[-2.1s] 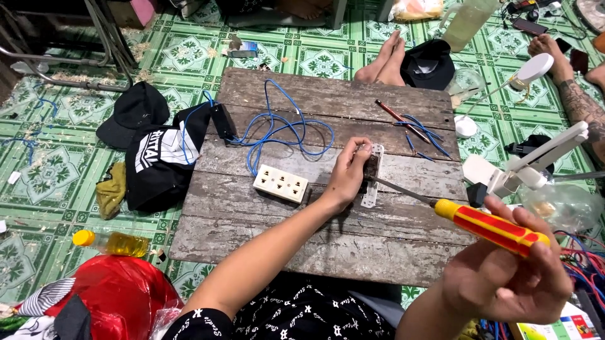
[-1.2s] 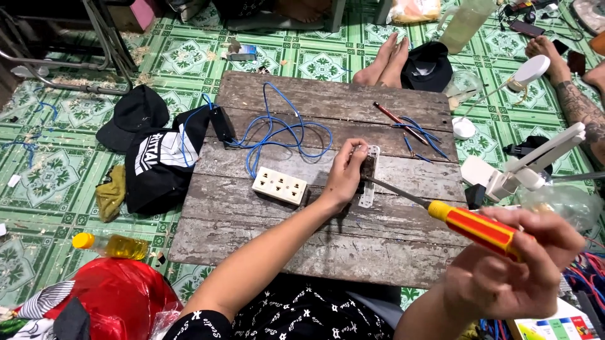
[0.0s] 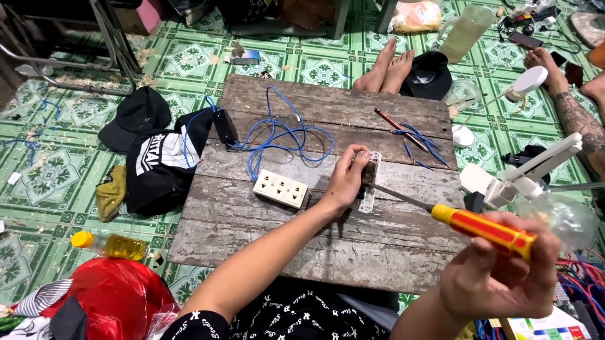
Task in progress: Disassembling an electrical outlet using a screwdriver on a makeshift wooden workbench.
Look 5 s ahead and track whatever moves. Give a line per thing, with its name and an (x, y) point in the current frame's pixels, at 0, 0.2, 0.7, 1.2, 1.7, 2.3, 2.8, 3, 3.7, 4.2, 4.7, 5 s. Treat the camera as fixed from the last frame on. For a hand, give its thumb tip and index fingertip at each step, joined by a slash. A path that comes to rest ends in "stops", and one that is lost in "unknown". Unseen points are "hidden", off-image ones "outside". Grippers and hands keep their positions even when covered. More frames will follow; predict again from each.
red and yellow screwdriver: (451, 216) (455, 216) (446, 219) (414, 168) (369, 169) (374, 168) (380, 167) (376, 167) (376, 168) (375, 170) (383, 174) (387, 185)
white outlet with exposed dark back: (369, 181) (369, 181) (367, 178) (363, 174) (352, 157) (354, 158) (359, 160) (359, 161) (356, 160) (360, 169) stops
left hand: (368, 154)/(371, 155) (369, 154)/(371, 155) (364, 151)/(368, 154) (359, 148)/(361, 152) (348, 140)/(348, 142) (351, 139)/(349, 140) (358, 143)/(355, 143) (360, 143)/(354, 142) (357, 145)/(350, 143) (363, 151)/(356, 148) stops
right hand: (488, 238)/(547, 240) (508, 249)/(546, 234) (480, 244)/(527, 245) (400, 174)/(390, 150) (358, 170)/(359, 165) (362, 171)/(363, 166) (366, 173)/(370, 170) (364, 174)/(370, 171) (364, 174)/(368, 171) (365, 183)/(372, 178) (369, 181)/(373, 174) (375, 185)/(373, 178)

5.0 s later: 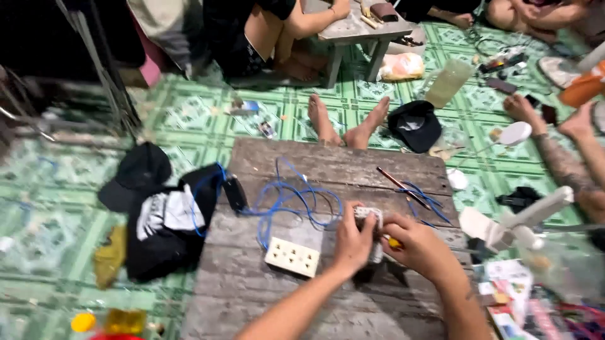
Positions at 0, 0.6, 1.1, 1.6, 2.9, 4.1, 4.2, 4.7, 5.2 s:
red and yellow screwdriver: (394, 244) (408, 231) (412, 235) (388, 244) (384, 243) (484, 243) (495, 254) (434, 244) (432, 240)
white outlet with exposed dark back: (372, 229) (372, 231) (363, 226) (362, 223) (358, 220) (361, 227) (361, 230) (374, 239) (373, 238)
left hand: (371, 214)/(364, 209) (372, 215)/(364, 210) (351, 205)/(353, 202) (348, 205)/(350, 203) (344, 207)/(346, 204) (347, 208)/(354, 205) (348, 210)/(358, 212) (369, 216)/(383, 215) (367, 214)/(381, 212)
right hand: (383, 243)/(380, 236) (400, 236)/(404, 230) (395, 234)/(397, 232) (377, 241)/(376, 236) (371, 240)/(368, 237) (479, 234)/(489, 232) (514, 247)/(531, 244) (464, 226)/(464, 236) (467, 223)/(465, 230)

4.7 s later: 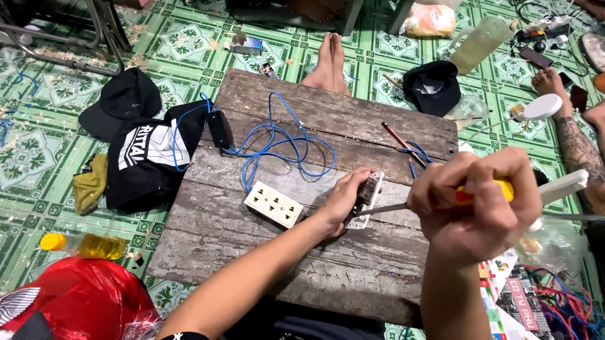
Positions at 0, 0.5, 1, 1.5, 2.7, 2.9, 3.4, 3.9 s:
red and yellow screwdriver: (437, 200) (434, 196) (429, 195) (429, 192) (404, 172) (401, 170) stops
left hand: (365, 173)/(381, 174) (363, 170)/(379, 171) (361, 168)/(377, 167) (361, 169)/(377, 167) (362, 168)/(371, 165) stops
right hand: (480, 181)/(476, 194) (483, 178)/(478, 187) (473, 171)/(470, 182) (487, 163)/(480, 174) (426, 152)/(438, 119) (426, 156)/(431, 118) (425, 164)/(437, 111) (410, 164)/(427, 124)

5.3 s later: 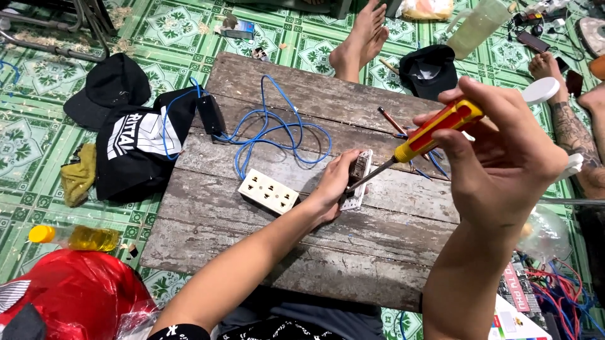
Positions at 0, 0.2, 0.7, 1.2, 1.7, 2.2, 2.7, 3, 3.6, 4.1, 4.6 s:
red and yellow screwdriver: (412, 147) (417, 145) (414, 139) (411, 142) (409, 147) (407, 147) (406, 148) (404, 148) (400, 155) (403, 151) (387, 158)
right hand: (440, 127)/(466, 83) (448, 116)/(476, 77) (450, 110)/(471, 71) (444, 115)/(469, 74) (441, 127)/(464, 84) (435, 125)/(463, 84) (433, 127)/(460, 85) (429, 124)/(457, 84) (426, 137)/(439, 97) (423, 132)/(443, 88) (398, 143)/(403, 117)

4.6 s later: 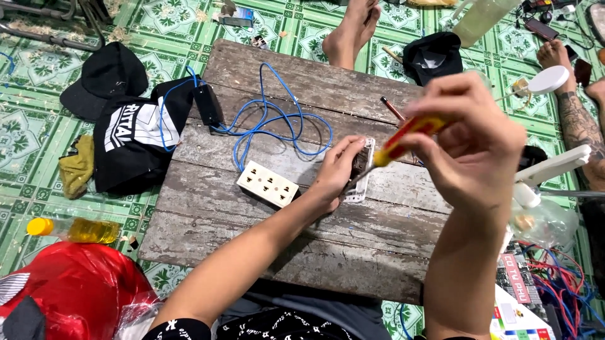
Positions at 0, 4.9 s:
red and yellow screwdriver: (391, 151) (402, 169)
white outlet with exposed dark back: (359, 170) (372, 179)
right hand: (403, 135)/(408, 107) (376, 185)/(393, 179)

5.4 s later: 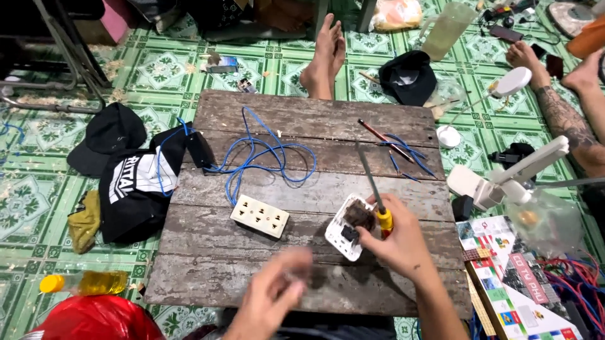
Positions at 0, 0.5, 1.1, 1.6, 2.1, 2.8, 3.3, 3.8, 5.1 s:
red and yellow screwdriver: (383, 214) (394, 255) (391, 307) (397, 311) (400, 312) (406, 315) (401, 312) (397, 308) (394, 301)
white outlet with exposed dark back: (352, 227) (326, 240) (325, 242) (325, 242) (326, 243) (329, 241) (330, 241) (326, 238) (324, 236)
left hand: (306, 294)/(315, 276) (319, 254)/(313, 237) (320, 258)/(311, 242) (324, 258)/(316, 245) (327, 262)/(319, 245) (329, 265)/(328, 251) (330, 266)/(328, 253) (328, 262)/(326, 248) (329, 262)/(325, 245)
right hand: (360, 231)/(364, 211) (395, 268)/(388, 253) (403, 323)/(395, 301) (406, 325)/(400, 301) (411, 324)/(405, 303) (415, 329)/(410, 305) (408, 327)/(411, 310) (404, 328)/(411, 313) (403, 330)/(410, 299)

